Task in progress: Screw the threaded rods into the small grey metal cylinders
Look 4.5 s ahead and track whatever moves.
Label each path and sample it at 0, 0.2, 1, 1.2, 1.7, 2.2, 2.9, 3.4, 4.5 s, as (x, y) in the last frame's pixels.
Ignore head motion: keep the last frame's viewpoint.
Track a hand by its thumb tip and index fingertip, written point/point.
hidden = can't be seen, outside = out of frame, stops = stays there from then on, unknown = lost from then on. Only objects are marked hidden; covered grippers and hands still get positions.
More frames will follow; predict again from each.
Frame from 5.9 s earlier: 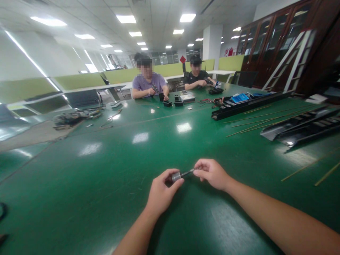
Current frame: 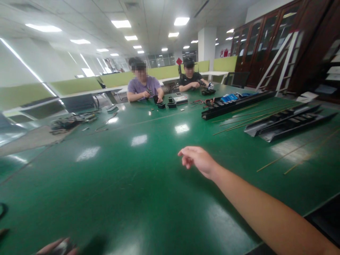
grey metal cylinder with threaded rod: hidden (137, 199) (179, 179) stops
right hand: (181, 151)/(179, 157) (183, 173)/(177, 166) (190, 182)/(183, 174) (186, 183)/(185, 181) stops

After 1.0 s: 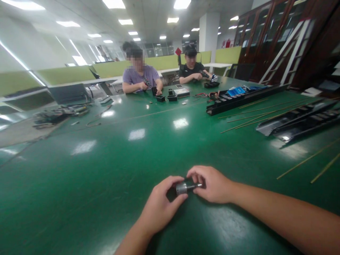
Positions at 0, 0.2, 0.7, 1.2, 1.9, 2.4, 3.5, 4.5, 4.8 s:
right hand: (197, 191)/(189, 181) (193, 192)/(191, 189) stops

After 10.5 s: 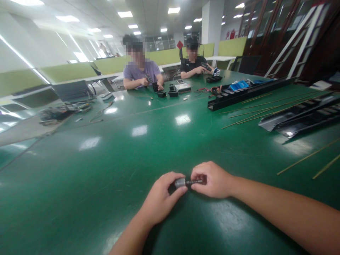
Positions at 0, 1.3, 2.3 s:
grey metal cylinder with threaded rod: (183, 182) (179, 179) (139, 177)
left hand: (186, 187)/(186, 181) (181, 182)/(182, 177) (147, 182)/(145, 175)
right hand: (194, 187)/(194, 185) (191, 181)/(197, 180) (195, 168)/(202, 182)

